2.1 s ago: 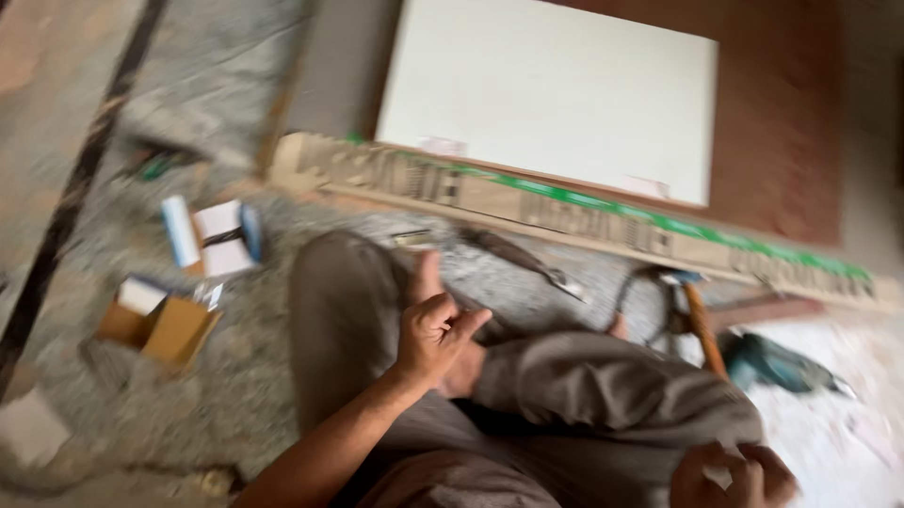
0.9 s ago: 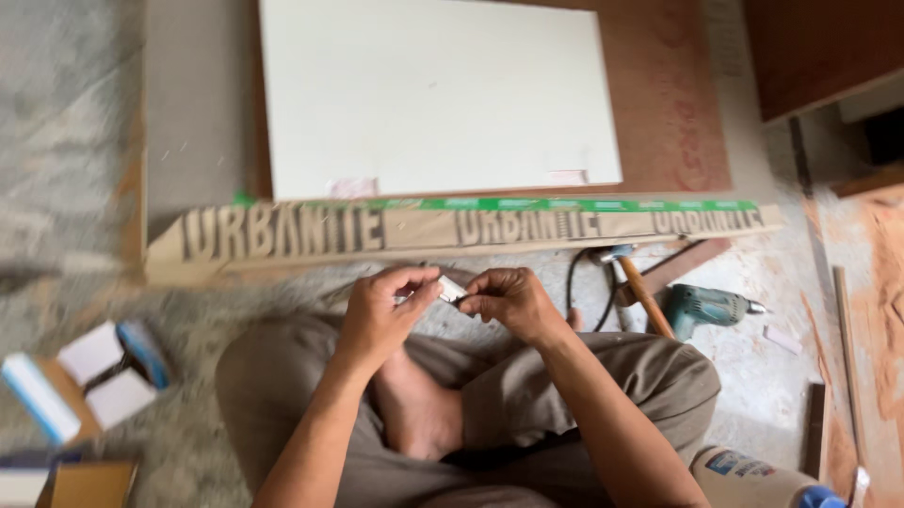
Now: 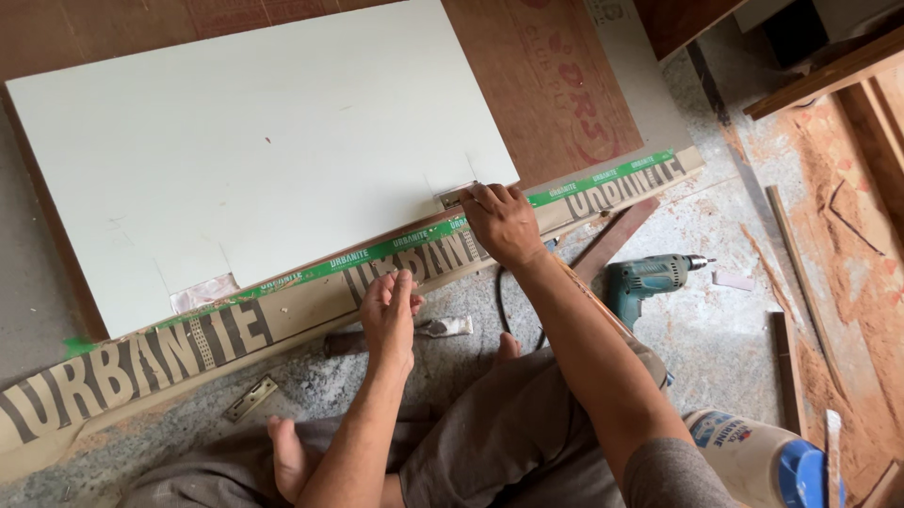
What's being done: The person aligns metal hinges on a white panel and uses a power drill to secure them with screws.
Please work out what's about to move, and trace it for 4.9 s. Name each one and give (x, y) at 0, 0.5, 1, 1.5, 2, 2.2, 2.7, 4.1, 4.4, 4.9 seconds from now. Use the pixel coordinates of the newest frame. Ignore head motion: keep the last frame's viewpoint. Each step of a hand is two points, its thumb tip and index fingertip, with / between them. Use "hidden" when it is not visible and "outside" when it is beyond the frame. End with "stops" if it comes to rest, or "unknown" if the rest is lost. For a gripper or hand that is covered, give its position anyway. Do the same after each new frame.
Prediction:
metal butt hinge: (251, 398) (251, 398) (251, 398) (251, 398) (251, 398) (251, 398) (251, 398) (212, 343) (207, 307) (201, 299)
left hand: (404, 274)/(407, 282) (400, 273)/(405, 279) (400, 274)/(405, 279) (401, 277)/(407, 283) (400, 275)/(408, 282) (402, 277)/(410, 283) (400, 281)/(407, 284) outside/(17, 369) (124, 343)/(132, 351) (142, 340)/(152, 339)
right hand: (469, 205)/(465, 193) (469, 208)/(463, 200) (473, 210)/(453, 202) (464, 203)/(457, 197) (464, 204)/(463, 192) (462, 205)/(460, 193) (457, 209)/(455, 195) (222, 349)/(230, 351) (221, 312)/(218, 318) (210, 303)/(206, 311)

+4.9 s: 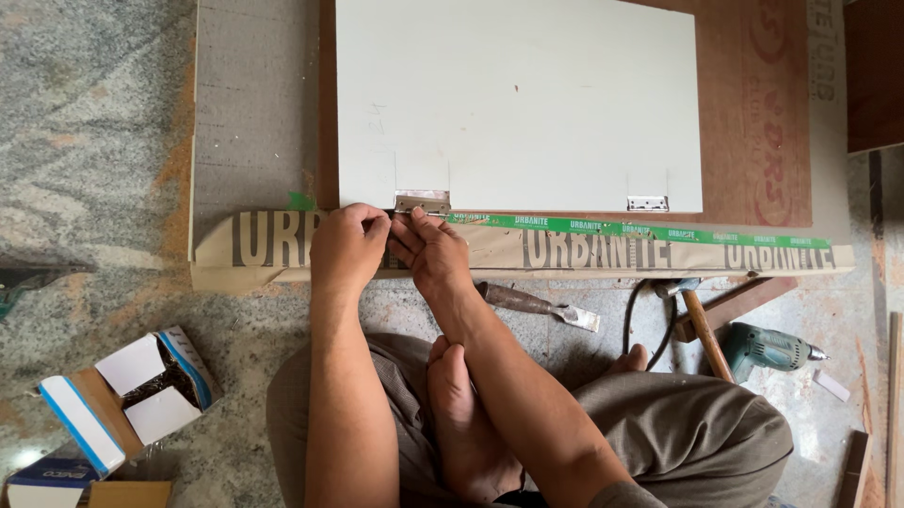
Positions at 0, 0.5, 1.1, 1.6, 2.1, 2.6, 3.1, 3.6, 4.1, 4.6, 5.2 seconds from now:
metal butt hinge: (422, 203) (420, 204) (426, 194) (432, 197) (444, 200) (432, 204) (460, 198) stops
left hand: (385, 217)/(384, 219) (395, 214)/(384, 220) (388, 208)/(368, 206) (402, 211)/(372, 207) (407, 208)/(375, 211) (400, 206)/(368, 209) (411, 210)/(362, 193) (399, 186)/(323, 163) (389, 197)/(318, 165) (349, 197)/(296, 180) (362, 186)/(324, 178)
right hand: (421, 210)/(414, 215) (429, 204)/(425, 219) (447, 219)/(457, 217) (455, 207)/(457, 200) (461, 207)/(463, 204) (455, 214)/(449, 209) (565, 225)/(582, 202) (697, 218)/(711, 197) (679, 229)/(701, 207) (680, 227)/(701, 205) (651, 220)/(656, 214)

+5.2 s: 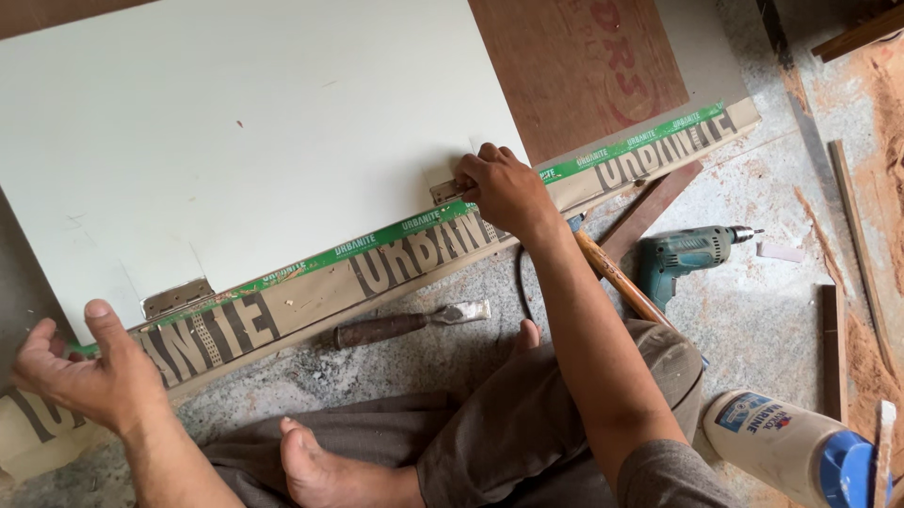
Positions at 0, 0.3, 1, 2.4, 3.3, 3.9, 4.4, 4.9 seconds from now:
metal butt hinge: (453, 190) (451, 192) (454, 198) (360, 244) stops
white rectangular panel: (243, 141) (243, 147) (240, 145) (121, 205) stops
teal corded power drill: (686, 251) (686, 251) (686, 251) (686, 251) (686, 251) (686, 251) (686, 251) (601, 268)
left hand: (98, 308)/(46, 323) (97, 320)/(56, 336) (110, 331)/(48, 337) unknown
right hand: (461, 188)/(465, 179) (460, 194)/(466, 185) (466, 212)/(464, 206) (482, 190)/(487, 178) (536, 304)/(547, 291) (568, 305)/(571, 304) (573, 305)/(580, 300) (558, 313)/(604, 298)

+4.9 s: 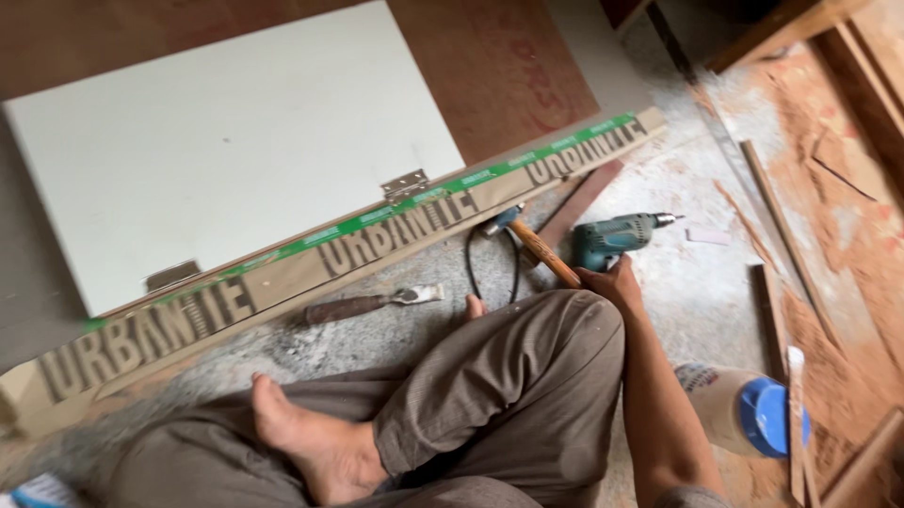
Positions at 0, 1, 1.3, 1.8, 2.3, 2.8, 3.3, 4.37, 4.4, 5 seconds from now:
teal corded power drill: (614, 237) (786, 348) (608, 369) (608, 376) (570, 364) (519, 163) (504, 164) (491, 176) (493, 176) (486, 138)
small dark screw: hidden hidden (430, 262) (423, 294) (426, 310) (404, 187) (408, 202) hidden hidden hidden
left hand: (44, 446)/(29, 456) (385, 285)/(391, 277) (416, 275)/(426, 265) (417, 296)/(429, 296) (421, 312)/(429, 311) (396, 190)/(408, 196) (407, 195)/(417, 204) (398, 158)/(419, 155) (396, 136)/(420, 130) (453, 100)/(461, 99)
right hand: (574, 272)/(617, 259) (755, 428)/(775, 374) (660, 436)/(672, 374) (662, 436)/(666, 372) (627, 393)/(614, 335) (542, 186)/(531, 141) (518, 177)/(505, 137) (525, 182)/(512, 148) (525, 183)/(513, 148) (481, 169)/(468, 144)

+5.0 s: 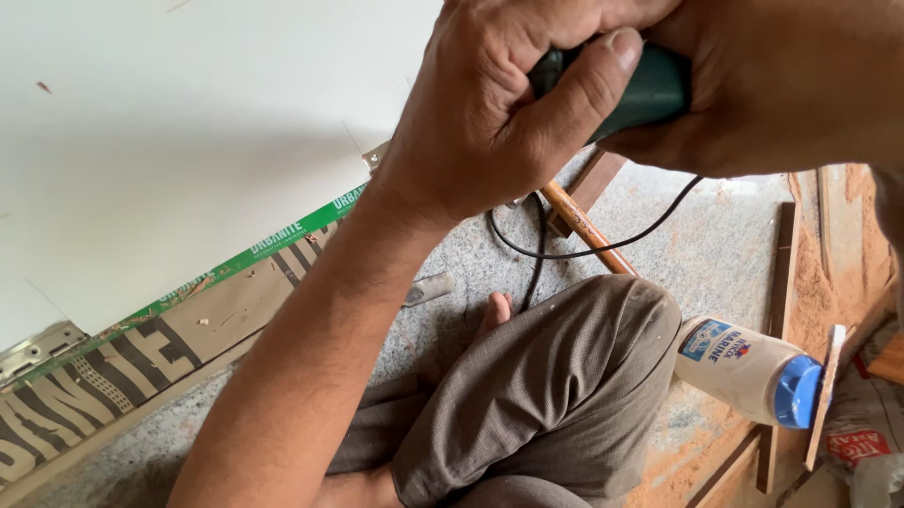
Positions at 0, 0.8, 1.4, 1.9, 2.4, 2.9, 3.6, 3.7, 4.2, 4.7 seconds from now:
teal corded power drill: (614, 87) (607, 81) (623, 54) (533, 92) (566, 107) (550, 109) stops
left hand: (627, 42)/(644, 39) (605, 53)/(566, 103) (648, 56)/(602, 75) (394, 176)/(367, 167) (390, 184)/(367, 188) (377, 191)/(360, 183) (371, 188)/(352, 155) stops
right hand: (589, 145)/(569, 88) (599, 129)/(606, 77) (630, 107)/(624, 61) (637, 123)/(570, 50) (591, 104)/(541, 21) (584, 99)/(542, 21) (588, 94)/(554, 23) (589, 94)/(559, 25) (595, 89)/(569, 24) (596, 85)/(577, 23)

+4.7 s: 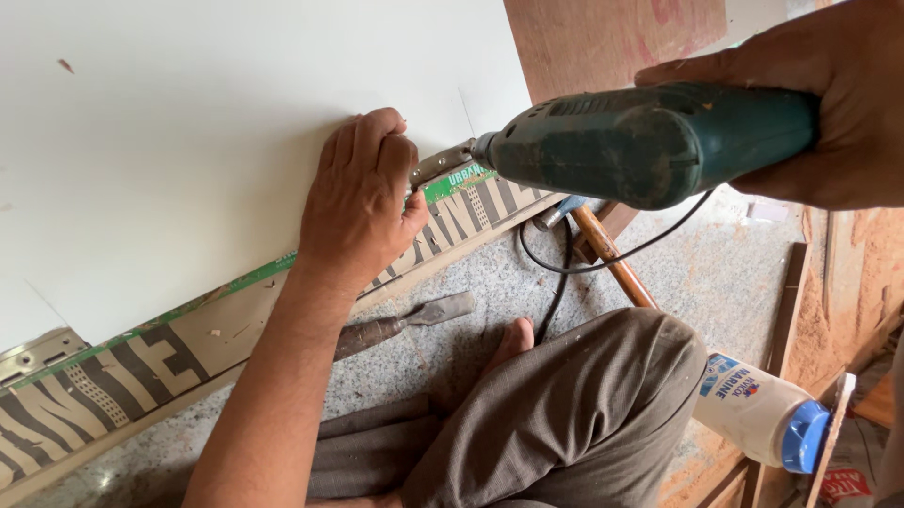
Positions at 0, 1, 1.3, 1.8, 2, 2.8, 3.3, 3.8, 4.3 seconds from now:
metal butt hinge: (441, 164) (444, 161) (448, 175) (441, 167) (444, 165) (438, 161) (442, 158) (436, 161) (410, 196)
teal corded power drill: (621, 145) (612, 156) (687, 123) (701, 86) (723, 87) (707, 81) (685, 72) (666, 81) hidden
left hand: (407, 186)/(402, 160) (411, 183)/(406, 160) (416, 193)/(408, 166) (397, 198)/(406, 171) (404, 194)/(403, 167) (402, 189)/(398, 158) (409, 186)/(399, 159) (413, 191)/(398, 149) outside
right hand: (671, 128)/(668, 64) (672, 119)/(677, 69) (680, 120)/(690, 72) (671, 181)/(703, 155) (681, 175)/(704, 160) (669, 157)/(702, 135) (656, 149)/(685, 122) (646, 166)/(669, 149) (591, 165)/(615, 151)

